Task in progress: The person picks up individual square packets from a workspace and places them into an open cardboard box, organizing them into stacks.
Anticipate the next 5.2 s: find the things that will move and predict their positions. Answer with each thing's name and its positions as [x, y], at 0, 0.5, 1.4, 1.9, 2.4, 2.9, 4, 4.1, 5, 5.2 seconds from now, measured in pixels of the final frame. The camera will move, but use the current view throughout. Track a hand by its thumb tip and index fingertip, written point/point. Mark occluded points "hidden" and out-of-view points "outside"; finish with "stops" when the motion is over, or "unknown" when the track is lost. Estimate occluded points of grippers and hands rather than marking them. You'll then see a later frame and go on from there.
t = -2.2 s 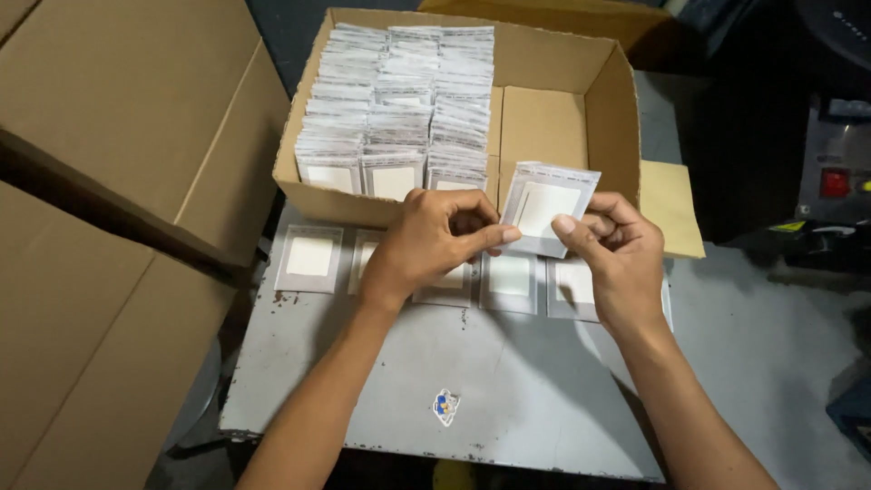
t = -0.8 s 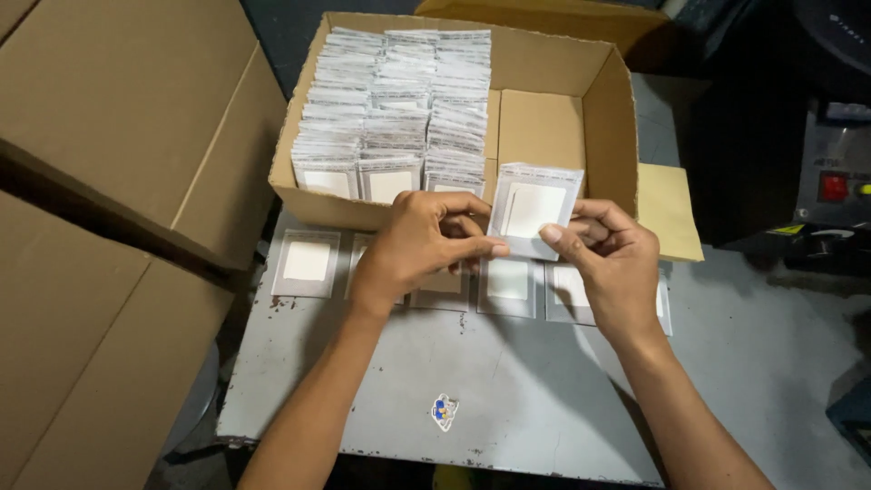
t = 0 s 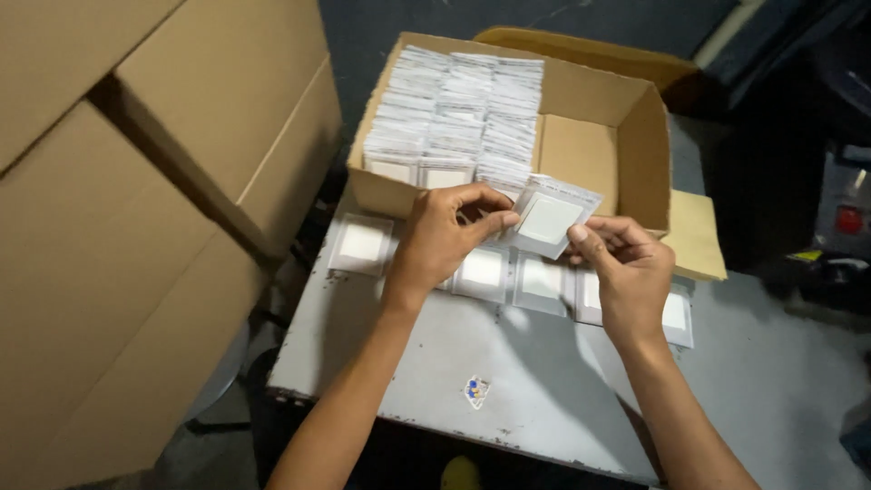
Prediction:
small stack of clear square packets with white inserts: [550, 218] [394, 232] [361, 244] [362, 244] [361, 243] [356, 244] [364, 240] stops
left hand: [514, 219]/[512, 208] [349, 248]/[349, 230] [301, 248]/[310, 235] [306, 248]/[314, 236] [307, 252]/[316, 233] [306, 246]/[310, 228] [483, 163]/[483, 176] [485, 164]/[482, 178] [484, 165]/[489, 170] [483, 164]/[487, 172]
right hand: [573, 229]/[579, 222] [402, 246]/[423, 228] [372, 259]/[376, 246] [362, 271]/[371, 249] [348, 284]/[353, 250] [346, 280]/[353, 250] [533, 201]/[532, 182] [532, 200]/[531, 182] [528, 202]/[529, 181] [528, 197]/[526, 189]

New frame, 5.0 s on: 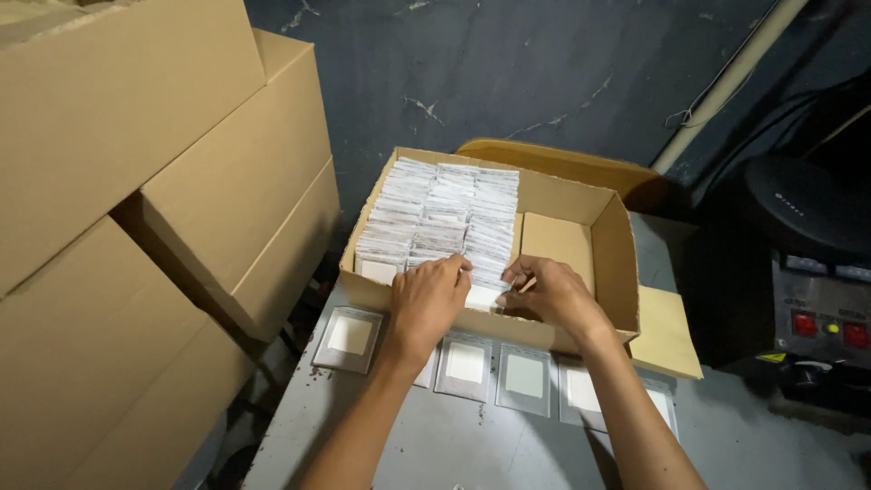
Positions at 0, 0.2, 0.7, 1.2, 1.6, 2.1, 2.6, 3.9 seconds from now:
small stack of clear square packets with white inserts: [483, 295] [483, 296] [486, 288] [490, 261] [518, 309] [527, 349] [537, 362] [539, 360]
left hand: [462, 272]/[467, 275] [460, 271]/[466, 276] [469, 275]/[471, 266] [463, 242]/[461, 248] [503, 301]/[493, 299] [528, 343]/[493, 344] [539, 339]/[519, 346] [535, 347]/[530, 345]
right hand: [503, 306]/[504, 286] [504, 300]/[502, 292] [503, 275]/[499, 272] [489, 275]/[494, 261] [519, 333]/[524, 314] [546, 348]/[552, 332] [554, 341]/[551, 336] [551, 337]/[548, 347]

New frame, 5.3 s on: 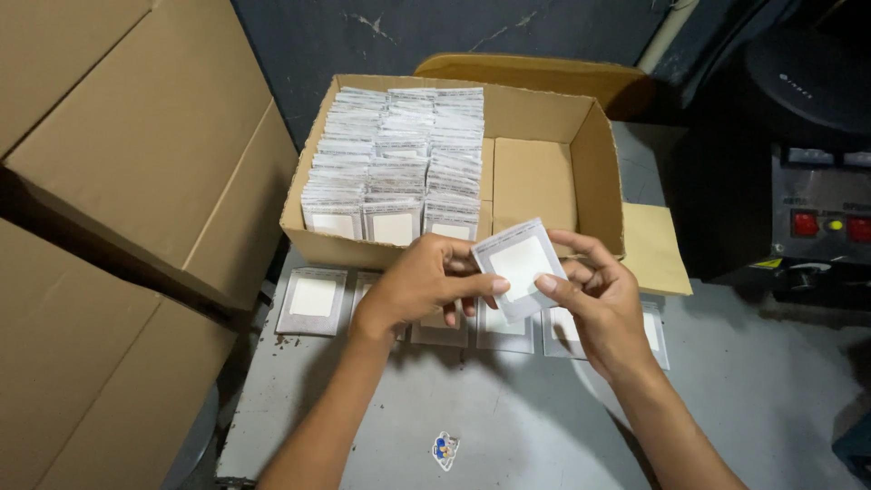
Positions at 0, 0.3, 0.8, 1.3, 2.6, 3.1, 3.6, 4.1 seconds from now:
small stack of clear square packets with white inserts: [521, 268] [519, 264] [512, 261] [519, 293] [521, 264] [512, 261] [509, 260] [504, 269]
left hand: [505, 291]/[500, 282] [509, 295]/[493, 302] [505, 302]/[494, 304] [504, 305]/[482, 311] [493, 299]/[492, 254] [480, 259]/[491, 265] [489, 275]/[489, 252] [494, 305]/[500, 259]
right hand: [541, 281]/[551, 234] [532, 279]/[533, 255] [521, 295]/[524, 257] [541, 269]/[537, 266] [546, 269]/[544, 264] [521, 283]/[517, 264] [529, 278]/[521, 285] [536, 271]/[522, 282]

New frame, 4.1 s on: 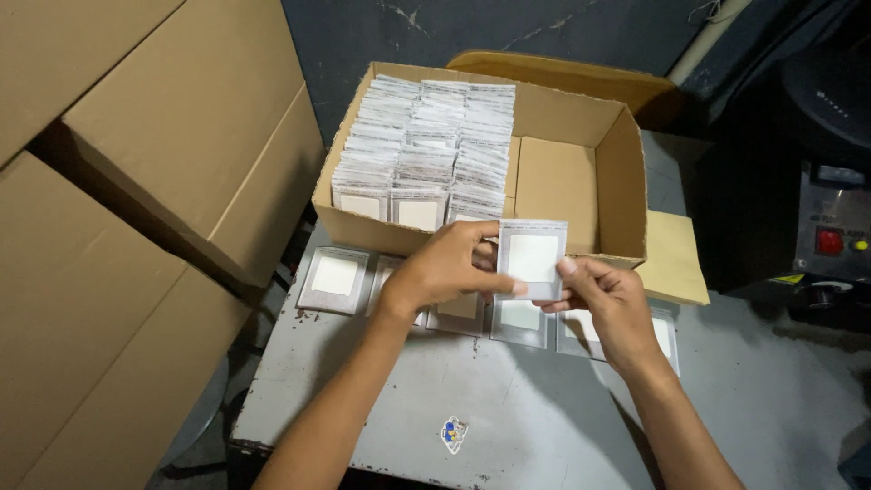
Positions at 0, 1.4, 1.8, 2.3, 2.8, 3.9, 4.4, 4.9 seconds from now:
small stack of clear square packets with white inserts: [532, 259] [538, 269] [539, 279] [541, 276] [556, 249] [570, 272] [571, 256] [569, 250]
left hand: [521, 291]/[529, 248] [516, 272]/[508, 282] [529, 287]/[518, 285] [540, 256]/[533, 281] [542, 266]/[530, 278] [549, 291]/[538, 281] [549, 299]/[532, 294] [547, 292]/[532, 288]
right hand: [563, 263]/[547, 274] [552, 273]/[553, 260] [538, 284]/[555, 251] [542, 290]/[561, 239] [601, 262]/[582, 234] [575, 263]/[579, 252] [575, 256]/[575, 256] [552, 268]/[558, 256]

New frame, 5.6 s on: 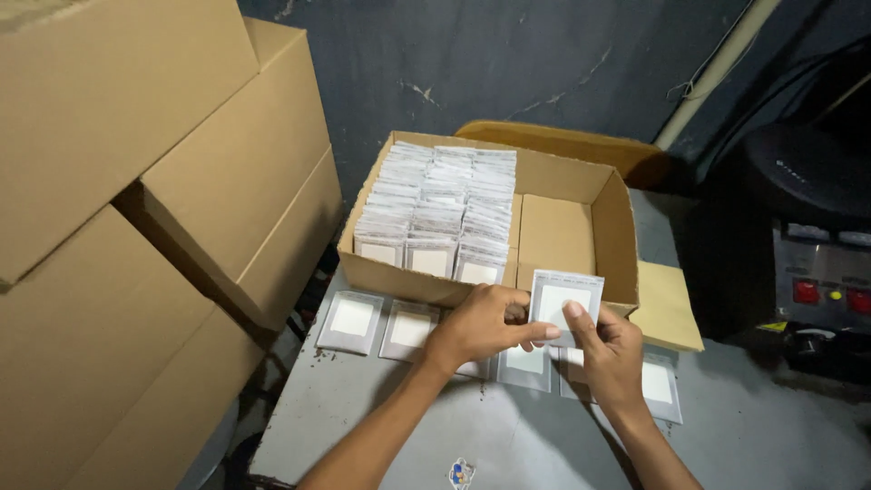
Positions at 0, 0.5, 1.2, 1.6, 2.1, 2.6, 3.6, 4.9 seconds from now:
small stack of clear square packets with white inserts: [563, 308] [565, 311] [569, 303] [565, 299] [566, 298] [572, 301] [583, 323] [574, 326]
left hand: [561, 333]/[544, 333] [559, 335]/[546, 337] [560, 322]/[537, 329] [558, 320]/[528, 328] [557, 318]/[520, 327] [562, 321]/[522, 329] [578, 325]/[548, 331] [553, 302]/[543, 319]
right hand: [573, 305]/[568, 334] [574, 308]/[558, 313] [570, 308]/[554, 307] [581, 304]/[573, 318] [578, 305]/[566, 307] [590, 305]/[567, 310] [604, 299]/[598, 317] [560, 318]/[570, 318]

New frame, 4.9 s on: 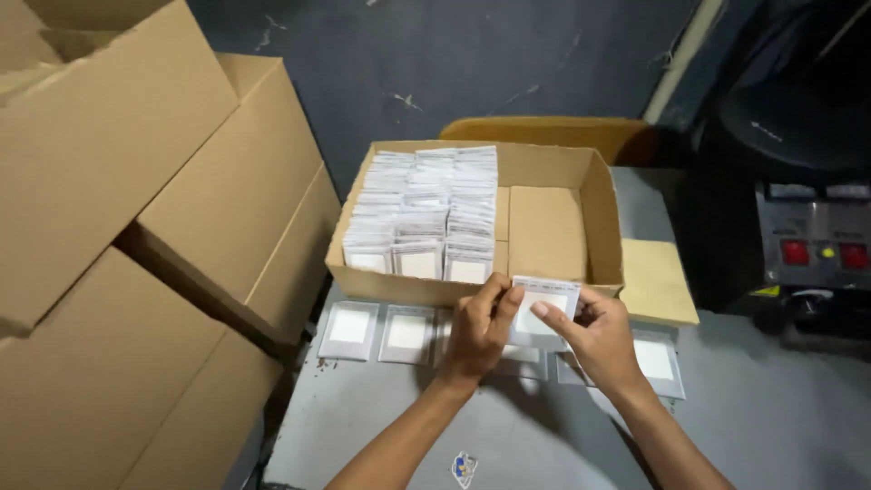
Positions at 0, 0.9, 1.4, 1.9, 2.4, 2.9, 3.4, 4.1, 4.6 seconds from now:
small stack of clear square packets with white inserts: [543, 312] [497, 313] [333, 336] [311, 329] [317, 331] [314, 329] [311, 331] [306, 333] hidden
left hand: [519, 290]/[514, 308] [469, 327]/[458, 325] [312, 345]/[312, 334] [288, 331]/[295, 327] [285, 326]/[296, 326] [288, 330]/[295, 326] [282, 334]/[292, 330] [268, 331]/[275, 320] [344, 271]/[346, 260]
right hand: [528, 306]/[540, 304] [530, 315]/[541, 308] [354, 341]/[372, 309] [336, 329]/[339, 314] [352, 350]/[348, 333] [349, 346]/[344, 327] [347, 348]/[338, 325] [365, 329]/[351, 305] [411, 270]/[405, 250]

